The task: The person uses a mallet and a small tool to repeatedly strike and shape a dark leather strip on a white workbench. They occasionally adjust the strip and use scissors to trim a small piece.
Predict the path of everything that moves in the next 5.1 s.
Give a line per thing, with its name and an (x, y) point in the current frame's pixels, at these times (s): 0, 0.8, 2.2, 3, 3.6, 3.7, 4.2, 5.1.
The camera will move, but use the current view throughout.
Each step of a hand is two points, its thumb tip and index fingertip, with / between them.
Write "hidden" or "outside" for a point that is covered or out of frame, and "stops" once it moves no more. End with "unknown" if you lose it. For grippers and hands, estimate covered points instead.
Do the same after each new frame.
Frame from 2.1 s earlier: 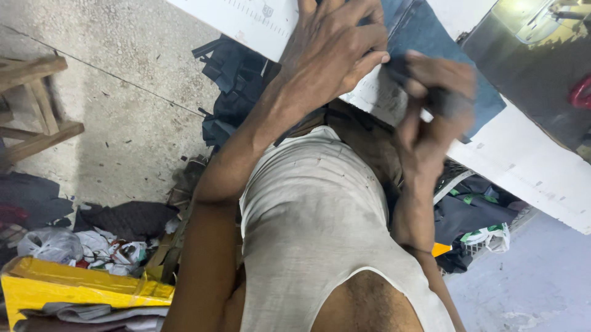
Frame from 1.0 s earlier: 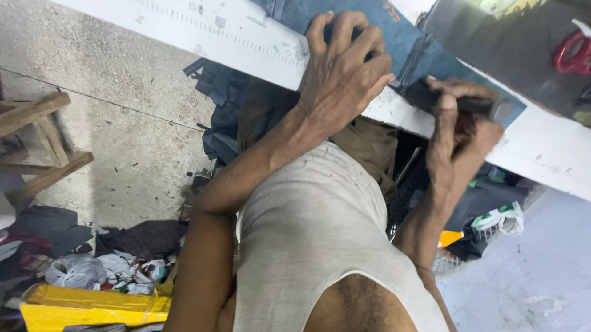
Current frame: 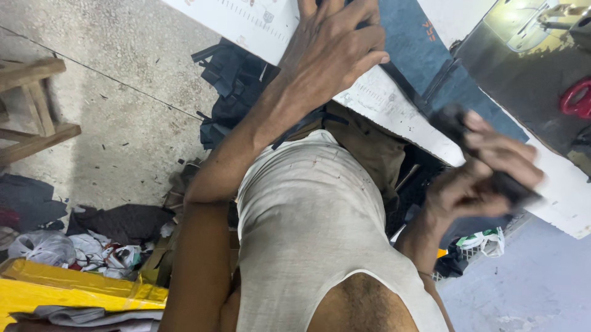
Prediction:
dark metal pestle-shaped mallet: (485, 155) (484, 124) (404, 19) (457, 133) (415, 67) (446, 95) (368, 33) (341, 17)
curved dark blue leather strip: (406, 32) (400, 30) (365, 4) (398, 47) (372, 13) (371, 20) outside outside
left hand: (382, 60)/(369, 53) (361, 31)/(350, 18) (322, 19)/(315, 9) (372, 65)/(362, 62) (327, 29)/(320, 16) (326, 28)/(320, 19) (314, 20)/(305, 7) outside
right hand: (470, 131)/(479, 127) (446, 93)/(453, 83) (389, 22)/(391, 11) (436, 111)/(450, 100) (402, 65)/(411, 58) (420, 88)/(437, 72) (349, 41)/(351, 37) (331, 14)/(332, 13)

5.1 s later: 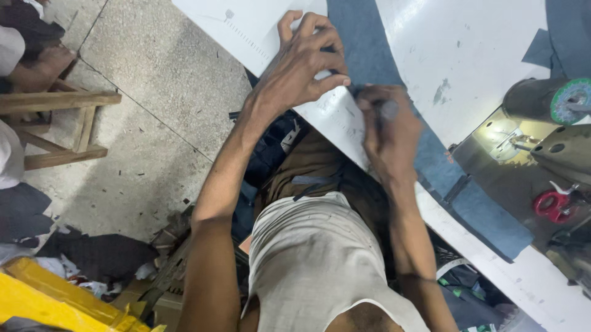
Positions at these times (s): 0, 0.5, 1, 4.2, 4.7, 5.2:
dark metal pestle-shaped mallet: (377, 103) (367, 94) (361, 79) (404, 178) (405, 172) (403, 171)
curved dark blue leather strip: (369, 60) (359, 59) (353, 49) (393, 107) (398, 113) (393, 120)
left hand: (346, 88)/(340, 79) (334, 73)/(326, 66) (323, 60)/(318, 57) unknown
right hand: (371, 101)/(372, 100) (362, 96)/(360, 92) (345, 79)/(346, 76) (396, 179)/(407, 158) (391, 174)/(402, 165) (392, 169)/(399, 168)

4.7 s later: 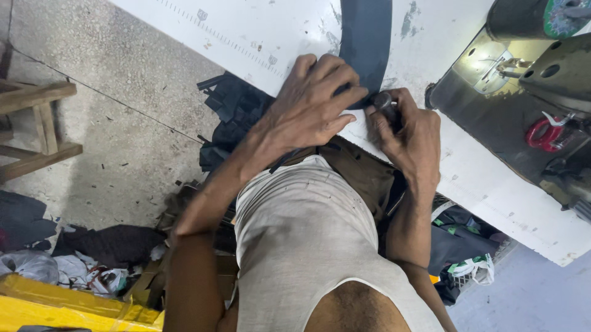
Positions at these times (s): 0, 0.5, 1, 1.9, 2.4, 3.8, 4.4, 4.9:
dark metal pestle-shaped mallet: (386, 106) (384, 105) (393, 94) (413, 127) (382, 94) (446, 119) (414, 148) (422, 140)
curved dark blue leather strip: (367, 32) (363, 44) (362, 52) (352, 52) (354, 47) (365, 51) (360, 56) (364, 59)
left hand: (356, 111)/(363, 88) (349, 99)/(343, 89) (348, 93)/(343, 89) (339, 87)/(334, 87) (329, 90)/(329, 85) (309, 42)/(322, 12) (375, 131)/(388, 116) (386, 115)/(383, 106)
right hand: (370, 111)/(381, 98) (370, 106)/(380, 102) (367, 97)/(377, 103) (399, 119)/(403, 109) (368, 89)/(372, 86) (433, 112)/(434, 95) (395, 141)/(409, 141) (403, 132)/(406, 142)

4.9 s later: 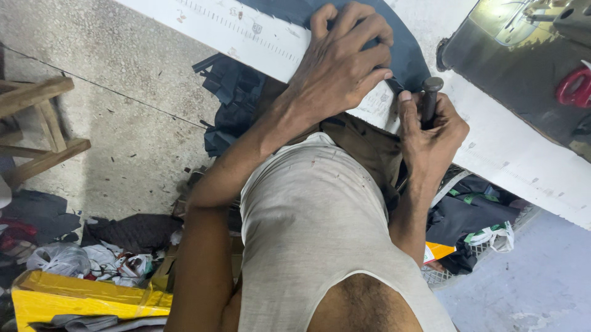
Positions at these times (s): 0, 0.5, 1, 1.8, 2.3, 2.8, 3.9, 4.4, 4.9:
dark metal pestle-shaped mallet: (429, 101) (423, 94) (458, 141) (406, 79) (480, 141) (443, 114) (427, 83) (433, 85) (439, 100)
curved dark blue leather strip: (356, 11) (370, 24) (379, 32) (378, 14) (391, 35) (403, 41) (380, 24) (389, 22) (402, 42)
left hand: (385, 76)/(381, 66) (380, 71)/(377, 66) (375, 62)/(372, 66) (364, 52)/(358, 44) (395, 87)/(392, 70) (389, 70)/(381, 51) (357, 40)/(349, 29) (359, 37)/(350, 24) (387, 71)/(387, 48)
right hand: (407, 94)/(411, 106) (397, 91)/(406, 101) (446, 125)/(451, 115) (413, 85)/(419, 83) (454, 119)/(461, 113) (428, 104)/(430, 106) (418, 83)/(421, 84) (406, 63)/(420, 55) (423, 93)/(428, 89)

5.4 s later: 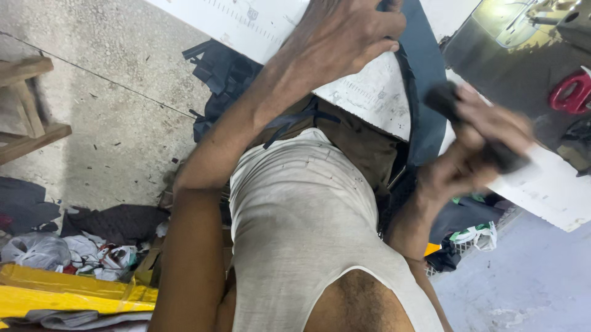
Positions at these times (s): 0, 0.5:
dark metal pestle-shaped mallet: (477, 129) (443, 66)
curved dark blue leather strip: (422, 60) (404, 16)
left hand: (391, 45)/(386, 33) (376, 21)/(367, 4)
right hand: (466, 102)/(472, 94) (424, 63)/(426, 62)

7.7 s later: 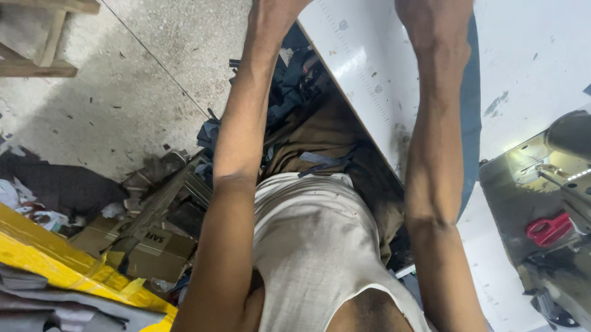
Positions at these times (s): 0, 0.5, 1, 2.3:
dark metal pestle-shaped mallet: hidden (487, 47) (508, 203) (511, 191)
curved dark blue leather strip: hidden hidden (449, 68) (395, 81)
right hand: outside (470, 28)/(482, 23) (504, 192)/(501, 188) (405, 163)/(418, 159)

